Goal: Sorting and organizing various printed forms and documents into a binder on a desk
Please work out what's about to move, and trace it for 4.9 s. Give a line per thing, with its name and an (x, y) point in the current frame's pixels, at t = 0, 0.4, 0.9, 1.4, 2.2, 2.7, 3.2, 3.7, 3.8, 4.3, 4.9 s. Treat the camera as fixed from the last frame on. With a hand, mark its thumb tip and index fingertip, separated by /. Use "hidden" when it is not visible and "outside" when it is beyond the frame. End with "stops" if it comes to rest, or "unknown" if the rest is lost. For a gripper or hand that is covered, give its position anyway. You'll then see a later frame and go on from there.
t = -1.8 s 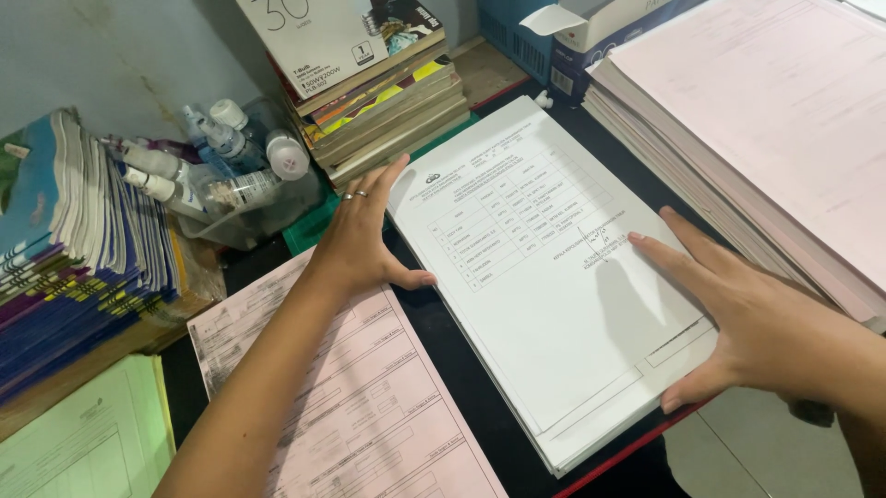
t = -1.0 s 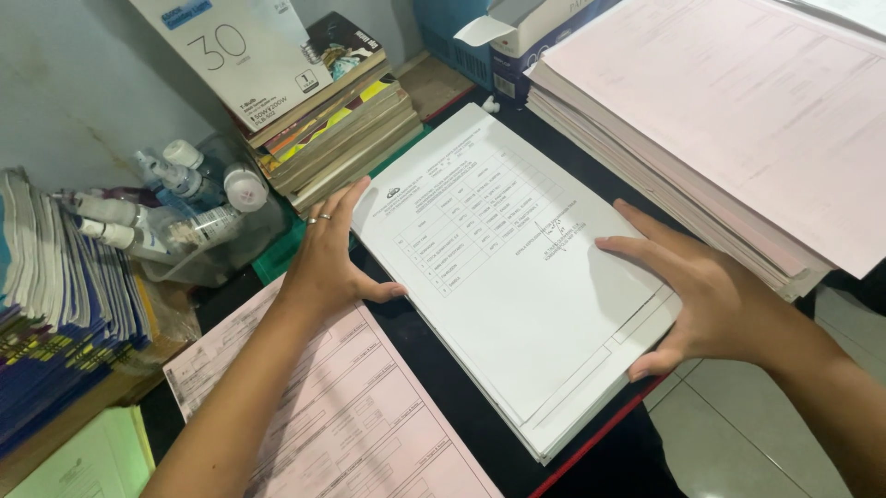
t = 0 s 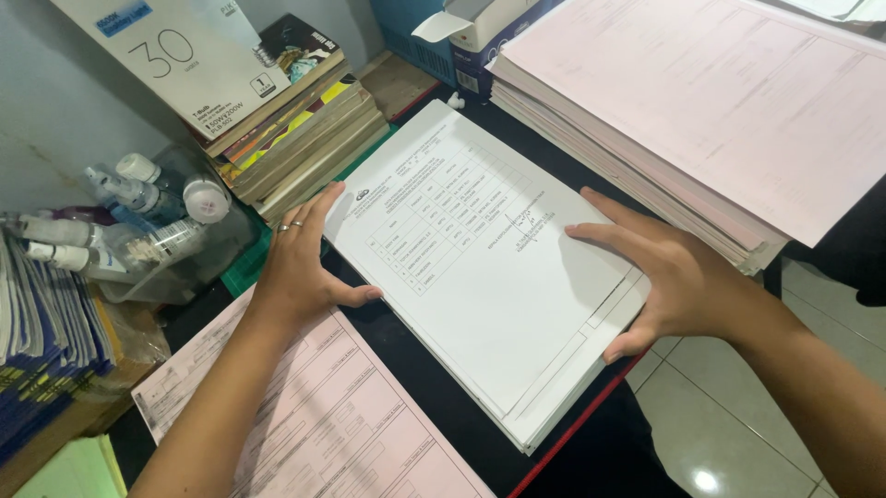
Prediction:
pink sheet with faint print: (695, 97) (695, 97) (695, 97) (704, 87) (695, 89) (543, 187) (400, 258) (397, 258) (397, 256) (322, 373) outside
left hand: (379, 293)/(337, 185) (380, 294)/(340, 187) (380, 298)/(343, 191) (384, 299)/(346, 198) (383, 303)/(345, 202) (381, 291)/(334, 188) (380, 298)/(320, 181) (380, 299)/(326, 184) (386, 301)/(335, 187) (298, 368)/(313, 371) outside
right hand: (609, 360)/(572, 232) (608, 365)/(577, 240) (773, 264)/(791, 180) (817, 207)/(802, 208) (795, 217)/(774, 177) (640, 305)/(610, 301) (521, 371)/(495, 364) (532, 383)/(499, 350) (534, 384)/(500, 340) outside/(349, 467) (321, 373)/(316, 348)

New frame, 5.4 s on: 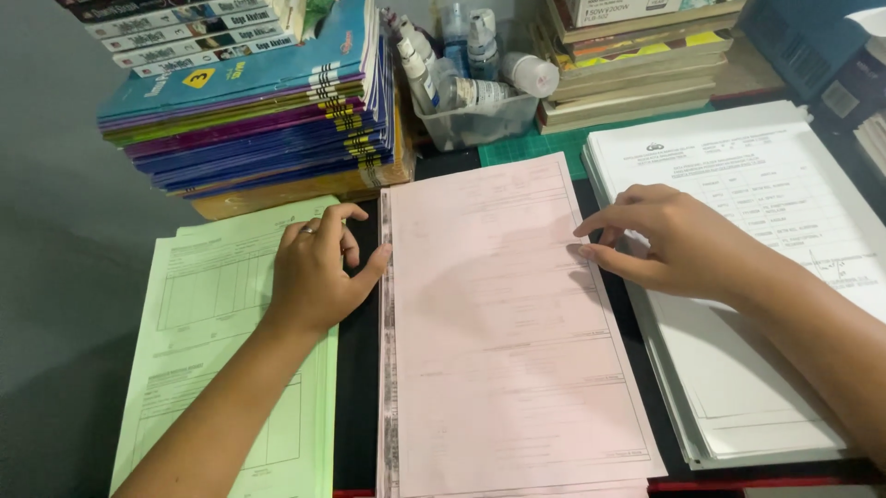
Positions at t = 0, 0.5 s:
left hand: (382, 252)/(364, 221) (390, 266)/(383, 211)

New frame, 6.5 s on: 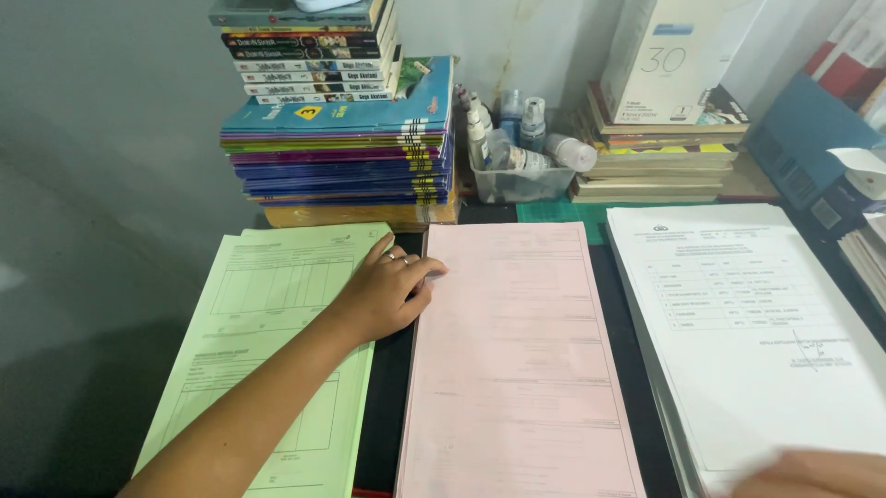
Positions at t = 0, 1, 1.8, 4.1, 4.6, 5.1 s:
white sheet with bold headings and text: hidden hidden hidden outside (840, 323) (788, 342)
left hand: (430, 291)/(442, 272) outside/(451, 347) (414, 485)/(455, 386) (648, 371)/(704, 292) (618, 336)/(705, 225) (624, 313)/(703, 226)
right hand: (769, 485)/(744, 427) (631, 481)/(605, 410) (621, 488)/(591, 421) outside (794, 450)/(785, 429) (859, 472)/outside

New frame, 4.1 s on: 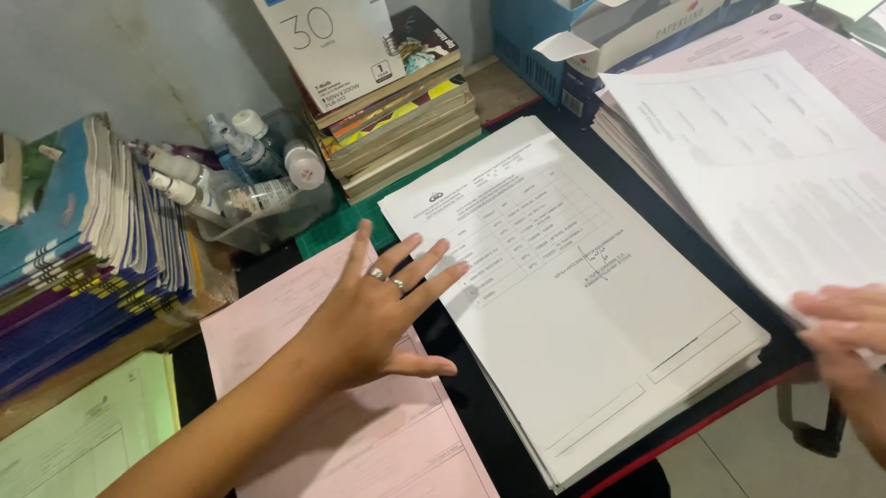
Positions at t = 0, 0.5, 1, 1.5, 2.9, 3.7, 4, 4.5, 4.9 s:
white sheet with bold headings and text: (775, 180) (548, 271) (556, 271) (553, 276) (550, 271) stops
left hand: (454, 371)/(462, 268) (427, 338)/(441, 190) (428, 305)/(453, 181) (425, 309)/(449, 160) (463, 271)/(452, 183) (425, 300)/(445, 161) stops
right hand: (819, 354)/(805, 340) (554, 432)/(539, 416) (641, 373)/(668, 276) (638, 353)/(654, 266) (651, 343)/(633, 258) (666, 434)/(645, 262) (666, 434)/(649, 268) (667, 421)/(649, 270) (668, 419)/(653, 279)

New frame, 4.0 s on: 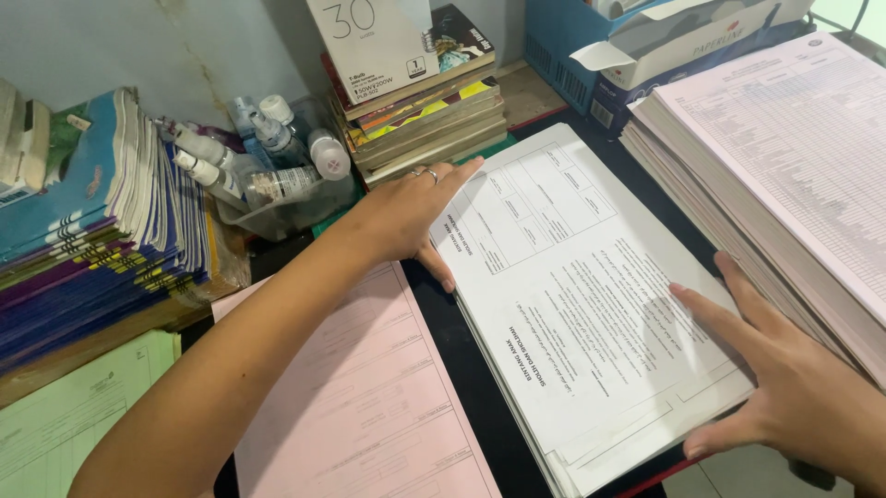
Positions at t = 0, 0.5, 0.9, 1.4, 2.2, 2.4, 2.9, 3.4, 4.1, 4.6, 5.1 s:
pink form with grid table: (806, 155) (806, 155) (806, 155) (806, 155) (806, 155) (806, 155) (806, 155) (806, 155) outside outside (658, 341)
left hand: (444, 297)/(476, 159) (445, 296)/(477, 164) (447, 296)/(476, 164) (468, 286)/(477, 158) (509, 158)/(517, 130) (537, 171)/(527, 174) (558, 198)/(561, 182) (579, 215)/(589, 185) (749, 163)/(750, 172) (771, 141)/(764, 150) (513, 229)/(515, 262)
right hand: (684, 456)/(678, 286) (686, 443)/(678, 288) (687, 441)/(680, 297) (684, 463)/(689, 292) outside/(623, 370) (593, 389)/(602, 349) (577, 359)/(579, 312) (854, 345)/outside outside (840, 360)/outside (851, 357)/(845, 309)

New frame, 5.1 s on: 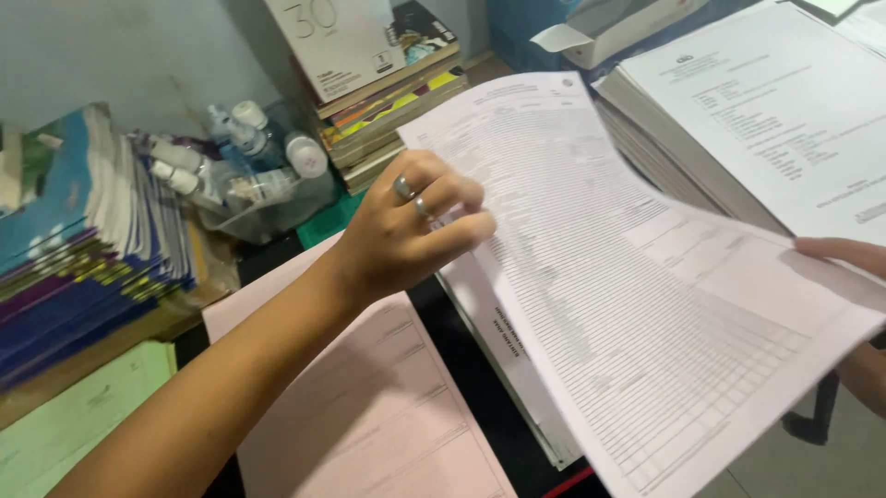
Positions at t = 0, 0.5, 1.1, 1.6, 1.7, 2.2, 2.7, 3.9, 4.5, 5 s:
pink form with grid table: (609, 284) (315, 412) (320, 401) (344, 380) (342, 379) (348, 377) (336, 392) (339, 388) stops
left hand: (472, 196)/(477, 228) (224, 365)/(227, 384) (219, 391)/(236, 345) (255, 368)/(214, 304) (262, 366)/(231, 304) (258, 357)/(242, 308) (190, 351)/(212, 307) (267, 372)/(223, 347) (267, 372)/(224, 356) (336, 415)/(301, 355)
right hand: (804, 295)/(796, 252) (517, 410)/(496, 412) (509, 447)/(473, 402) (415, 332)/(392, 299) (410, 336)/(394, 296) (425, 318)/(400, 294) (434, 317)/(398, 296) (430, 318)/(400, 294) (424, 328)/(429, 313) (404, 332)/(390, 304)

